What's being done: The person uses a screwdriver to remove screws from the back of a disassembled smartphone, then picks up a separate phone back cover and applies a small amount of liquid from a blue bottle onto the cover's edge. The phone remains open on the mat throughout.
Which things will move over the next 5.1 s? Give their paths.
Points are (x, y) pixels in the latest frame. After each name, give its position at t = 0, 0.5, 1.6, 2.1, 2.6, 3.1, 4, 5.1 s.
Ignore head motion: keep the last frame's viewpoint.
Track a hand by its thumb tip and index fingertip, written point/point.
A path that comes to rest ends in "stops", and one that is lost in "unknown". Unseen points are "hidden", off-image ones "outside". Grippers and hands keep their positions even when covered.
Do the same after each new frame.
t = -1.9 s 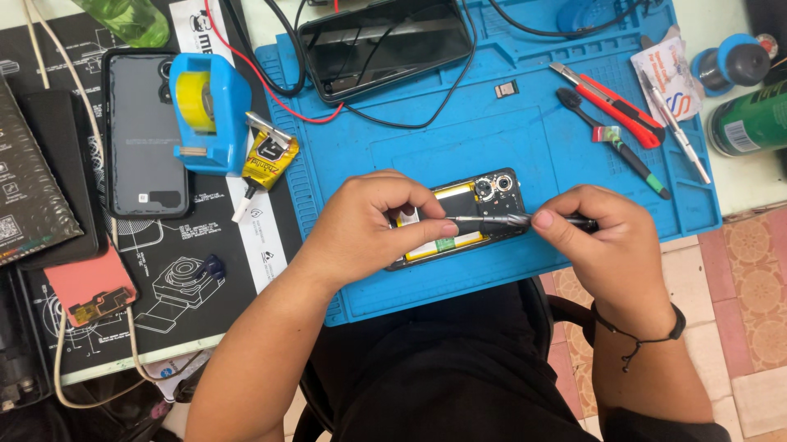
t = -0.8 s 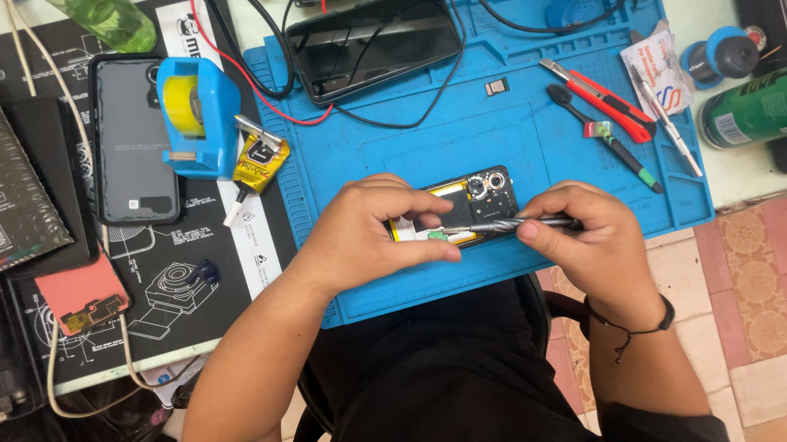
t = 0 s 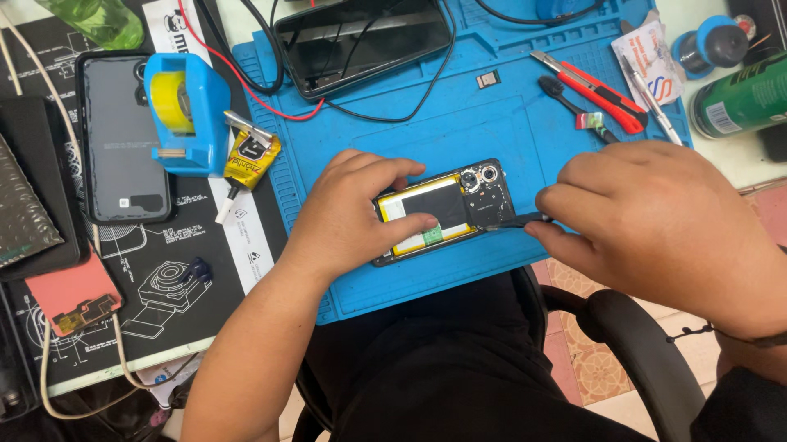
silver precision screwdriver: (531, 220) hidden hidden hidden (560, 228) (561, 231) (528, 219) (526, 145)
left hand: (431, 227)/(420, 172) (431, 226)/(420, 177) (429, 213)/(411, 177) (427, 214)/(410, 179) (425, 216)/(408, 181) (427, 218)/(408, 182) (427, 219)/(410, 183) (426, 211)/(410, 178)
right hand: (539, 240)/(567, 217) (518, 235)/(537, 213) (514, 237)/(510, 204) (513, 236)/(529, 215) (572, 238)/(589, 225) (574, 238)/(590, 228) (538, 231)/(536, 196) (538, 163)/(558, 142)

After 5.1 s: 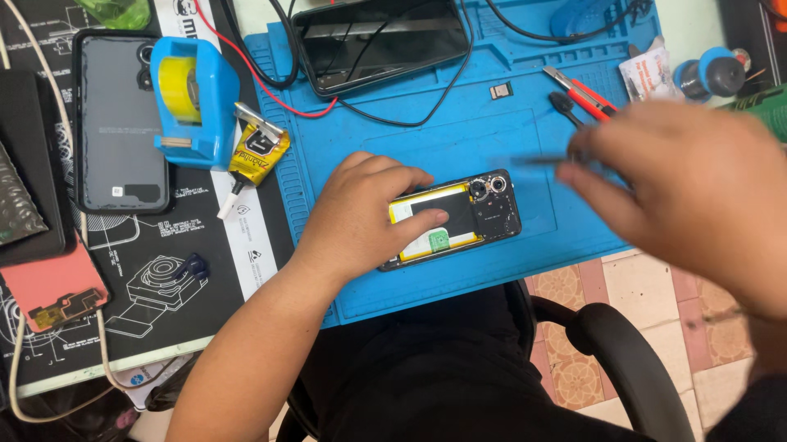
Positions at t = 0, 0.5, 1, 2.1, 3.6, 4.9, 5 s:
silver precision screwdriver: (551, 161) (474, 29) (487, 73) (507, 84) (591, 93) (600, 100) (587, 101)
gray phone back cover: (120, 122) (120, 122) (120, 122) (120, 122) (147, 111) (10, 177) (55, 181)
black phone case: (120, 123) (120, 123) (120, 123) (120, 123) (147, 114) (10, 179) (56, 182)
left hand: (441, 220)/(425, 185) (430, 177)/(414, 157) (414, 135)/(405, 105) (419, 114)/(398, 106) (196, 151)/(101, 109) (3, 224)/(12, 186) (62, 213)/(62, 207)
right hand: (561, 180)/(583, 160) (496, 75)/(498, 57) (518, 103)/(507, 100) (536, 100)/(531, 99) (528, 148)/(527, 130) (540, 145)/(544, 128) (544, 136)/(552, 119)

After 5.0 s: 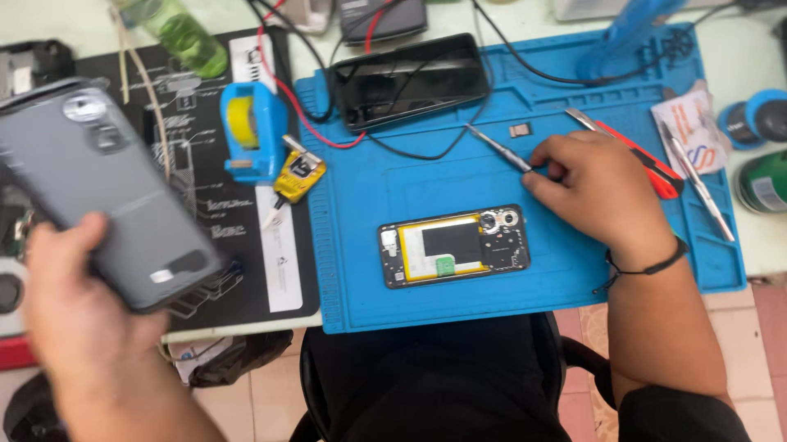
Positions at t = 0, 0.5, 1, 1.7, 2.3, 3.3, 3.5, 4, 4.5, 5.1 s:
silver precision screwdriver: (512, 157) (496, 159) stops
gray phone back cover: (108, 194) (264, 259) (260, 277) (250, 280) (340, 293) (372, 334) (372, 344) (444, 254) (527, 209) (507, 223)
black phone case: (108, 195) (263, 260) (259, 278) (251, 282) (341, 294) (373, 330) (355, 313) (339, 306) (290, 280) (105, 190)
left hand: (94, 221)/(97, 216) (243, 271)/(249, 251) (244, 292)/(247, 266) (239, 295)/(239, 271) (328, 319)/(329, 265) (346, 343)/(382, 282) (330, 329)/(370, 277) (316, 320)/(337, 277) (298, 321)/(289, 270) (105, 191)/(56, 149)
right hand: (529, 180)/(537, 164) (501, 180)/(513, 154) (415, 178)/(416, 172) (456, 125)/(449, 105) (374, 260)/(358, 228) (402, 285)/(416, 262) (427, 293)/(441, 276) (528, 203)/(537, 208) (603, 202)/(603, 211) (605, 218)/(608, 216)

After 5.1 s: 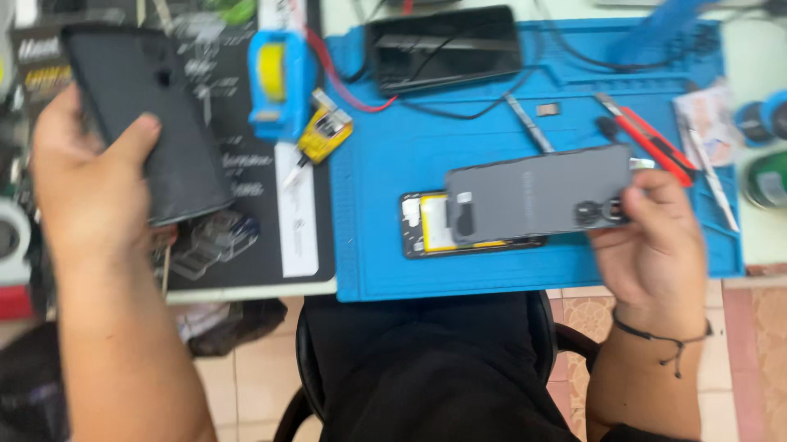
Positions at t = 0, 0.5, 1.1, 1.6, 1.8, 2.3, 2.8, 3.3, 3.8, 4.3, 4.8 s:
gray phone back cover: (539, 195) (469, 240) (405, 284) (408, 96) (416, 60) outside (328, 5) (337, 8) (331, 11) (311, 13) (291, 19)
black phone case: (148, 123) (167, 68) stops
blue rotary tool with metal tip: (662, 25) (662, 25) (662, 25) outside outside (541, 131) (514, 148) (506, 151) (505, 150) (494, 151) (483, 155)
left hand: (148, 123)/(98, 74) (217, 154)/(178, 113) (389, 273)/(424, 265) (368, 94)/(445, 86) (378, 56)/(460, 50) (288, 12)/outside (290, 21)/(383, 2) (296, 25)/(386, 7) (294, 26)/(378, 3) (281, 32)/outside (264, 41)/(349, 1)
right hand: (637, 194)/(641, 191) (557, 216)/(560, 203) (508, 240)/(501, 228) (654, 13)/outside outside (529, 162)/(515, 96) (512, 173)/(494, 113) (505, 178)/(484, 116) (503, 179)/(483, 113) (491, 182)/(474, 116) (480, 185)/(463, 121)

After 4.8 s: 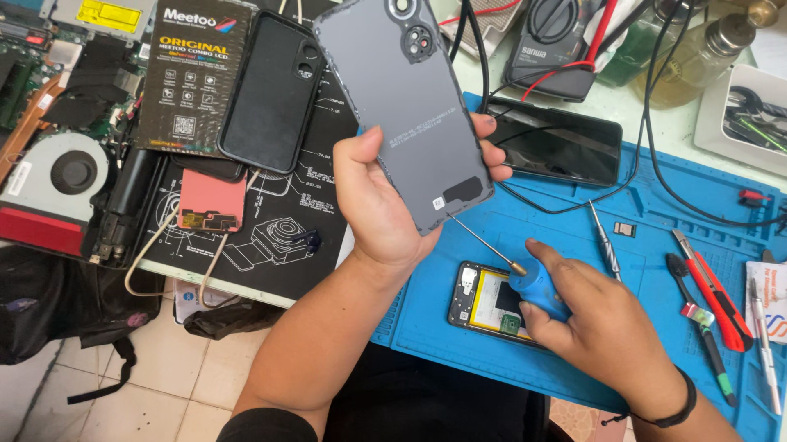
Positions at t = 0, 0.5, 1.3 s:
gray phone back cover: (406, 114) (399, 110) (322, 117)
blue rotary tool with metal tip: (540, 289) (527, 295) (455, 360)
left hand: (373, 126)/(467, 115) (364, 131)/(459, 115) (258, 152)/(386, 96)
right hand: (524, 311)/(528, 243) (509, 316)/(515, 245) (437, 378)/(449, 298)

